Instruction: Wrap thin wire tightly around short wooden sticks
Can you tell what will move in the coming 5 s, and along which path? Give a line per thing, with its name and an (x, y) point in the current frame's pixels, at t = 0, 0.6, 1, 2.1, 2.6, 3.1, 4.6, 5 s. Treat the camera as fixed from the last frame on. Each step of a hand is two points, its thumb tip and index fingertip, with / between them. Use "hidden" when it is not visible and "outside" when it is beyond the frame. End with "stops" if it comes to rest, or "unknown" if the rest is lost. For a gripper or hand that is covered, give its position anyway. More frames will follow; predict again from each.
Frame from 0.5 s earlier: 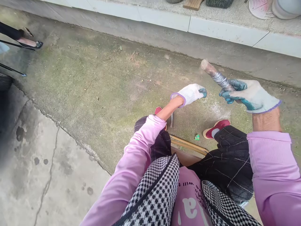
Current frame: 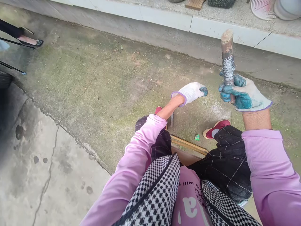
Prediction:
thick wooden stick wound with wire: (228, 68) (210, 102) (216, 89) (207, 104) (217, 85) (211, 79) (213, 96) (222, 70)
left hand: (203, 94)/(201, 99) (198, 92)/(198, 97) (200, 94)/(199, 98) (195, 93)/(196, 97) (200, 92)/(201, 97) (201, 91)/(201, 95) (199, 90)/(202, 92) (205, 99)/(208, 103)
right hand: (220, 93)/(222, 80) (218, 107)/(213, 104) (218, 104)/(217, 97) (215, 109)/(209, 106) (217, 101)/(217, 93) (206, 99)/(210, 89) (217, 108)/(212, 98) (213, 92)/(220, 82)

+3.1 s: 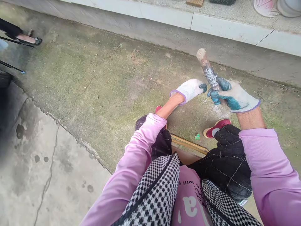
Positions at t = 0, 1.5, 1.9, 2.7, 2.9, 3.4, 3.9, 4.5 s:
thick wooden stick wound with wire: (212, 77) (214, 95) (223, 68) (212, 89) (210, 93) (225, 66) (211, 93) (210, 92)
left hand: (201, 89)/(202, 94) (199, 89)/(203, 91) (205, 98)/(208, 102) (196, 94)/(197, 99) unknown
right hand: (207, 98)/(211, 88) (218, 107)/(212, 97) (213, 91)/(221, 81) unknown

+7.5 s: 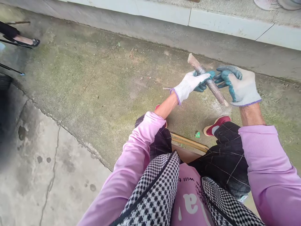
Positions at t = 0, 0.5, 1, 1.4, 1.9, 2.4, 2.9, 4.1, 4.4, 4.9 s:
thick wooden stick wound with wire: (208, 80) (204, 73) (180, 60) (183, 64) (198, 73) (198, 92) (183, 95) (166, 101) (173, 110) (184, 122)
left hand: (216, 69)/(208, 76) (202, 61)/(202, 66) (181, 51)/(179, 49) (178, 54)/(186, 52) (208, 75)/(203, 74) (202, 79)/(197, 84) (194, 93)/(191, 92) (165, 92)/(163, 91) unknown
right hand: (218, 77)/(213, 74) (204, 82)/(207, 85) (192, 92)/(195, 92) (187, 98)/(187, 99) (215, 86)/(208, 87) (221, 85)/(224, 87) (202, 93)/(203, 94) (178, 125)/(174, 128) (188, 118)/(184, 120) (190, 119)/(197, 122)

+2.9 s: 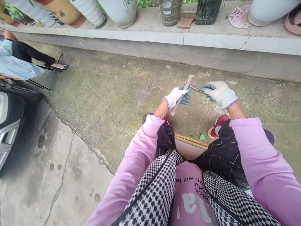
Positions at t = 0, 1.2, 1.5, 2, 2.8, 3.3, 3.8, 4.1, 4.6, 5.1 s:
thick wooden stick wound with wire: (182, 95) (169, 101) (175, 108) (185, 119) (179, 116) (175, 115) (164, 104) (174, 106) (185, 120) (186, 125)
left hand: (192, 92)/(189, 92) (167, 93)/(165, 92) unknown
right hand: (199, 91)/(200, 92) (181, 123)/(177, 126) (189, 116)/(186, 118) (191, 116)/(197, 118) (193, 115)/(189, 115) (189, 115)/(187, 118) (179, 125)/(176, 128) (189, 115)/(186, 118) (195, 114)/(193, 116) (193, 118)/(196, 122)

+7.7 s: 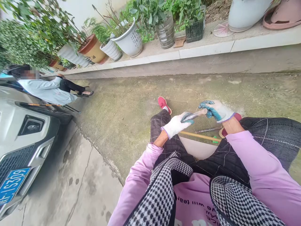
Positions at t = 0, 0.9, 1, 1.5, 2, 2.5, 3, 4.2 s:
thick wooden stick wound with wire: (190, 117) (174, 109) (172, 107) (179, 112) (187, 118) (195, 123) (184, 111) (184, 109)
left hand: (192, 122)/(191, 116) (172, 98)/(174, 102) (166, 97)/(168, 98) unknown
right hand: (197, 105)/(201, 107) (187, 118)/(186, 119) (183, 122)/(182, 123) (191, 113)/(191, 114) (198, 110)/(201, 109) (200, 116)/(205, 116) (192, 115)/(192, 116) (196, 110)/(198, 111)

